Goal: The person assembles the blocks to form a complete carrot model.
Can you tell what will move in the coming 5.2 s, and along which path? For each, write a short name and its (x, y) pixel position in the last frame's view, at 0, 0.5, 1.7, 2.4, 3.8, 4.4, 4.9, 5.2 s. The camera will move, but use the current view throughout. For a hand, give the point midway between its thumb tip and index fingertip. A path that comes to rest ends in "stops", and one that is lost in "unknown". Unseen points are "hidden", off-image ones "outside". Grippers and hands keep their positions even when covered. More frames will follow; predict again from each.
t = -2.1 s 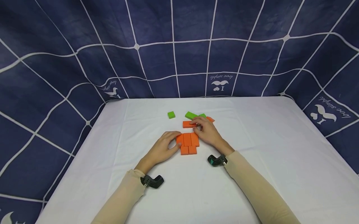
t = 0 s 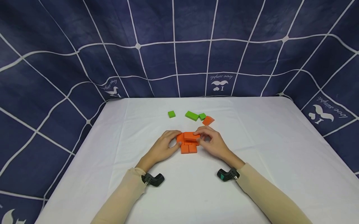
orange rectangular block: (192, 136) (192, 146) (189, 157) stops
right hand: (195, 138) (195, 148) (192, 161) (191, 161) (191, 160) (191, 160) (191, 158) (192, 152)

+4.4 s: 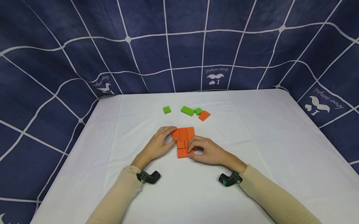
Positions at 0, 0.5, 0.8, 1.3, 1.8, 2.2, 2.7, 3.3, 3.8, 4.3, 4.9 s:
orange triangular block: (204, 115) (204, 115) (204, 115) (204, 115) (204, 115) (203, 116) (205, 117) (207, 122) (209, 126) (206, 127) (200, 136)
right hand: (187, 157) (187, 155) (188, 149) (200, 135) (202, 124) (198, 117) (204, 116) (205, 124) (205, 127) (205, 129) (197, 140)

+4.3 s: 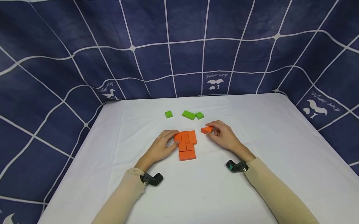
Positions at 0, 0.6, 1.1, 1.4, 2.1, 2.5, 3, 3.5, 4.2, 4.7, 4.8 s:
orange triangular block: (207, 130) (201, 138) (192, 154) (190, 159) stops
right hand: (205, 131) (198, 142) (189, 158) (187, 164) (186, 166) (186, 166) (185, 164) (186, 161) (186, 158) stops

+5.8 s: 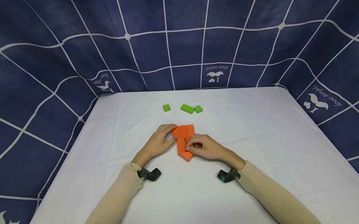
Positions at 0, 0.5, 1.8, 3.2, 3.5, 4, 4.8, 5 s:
green rectangular block: (187, 109) (187, 109) (187, 109) (187, 110) (187, 111) (183, 121) (181, 124) (182, 124)
right hand: (185, 153) (185, 152) (188, 139) (189, 113) (188, 114) (185, 121) (185, 124) (186, 120)

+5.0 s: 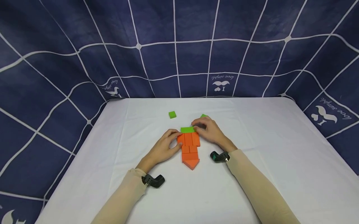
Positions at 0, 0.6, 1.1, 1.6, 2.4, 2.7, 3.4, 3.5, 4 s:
small green square block: (204, 116) (204, 116) (200, 119) (197, 124) (195, 125) stops
right hand: (192, 127) (205, 115) (200, 119) (196, 124) (194, 122) (192, 120) (173, 113) (172, 113) unknown

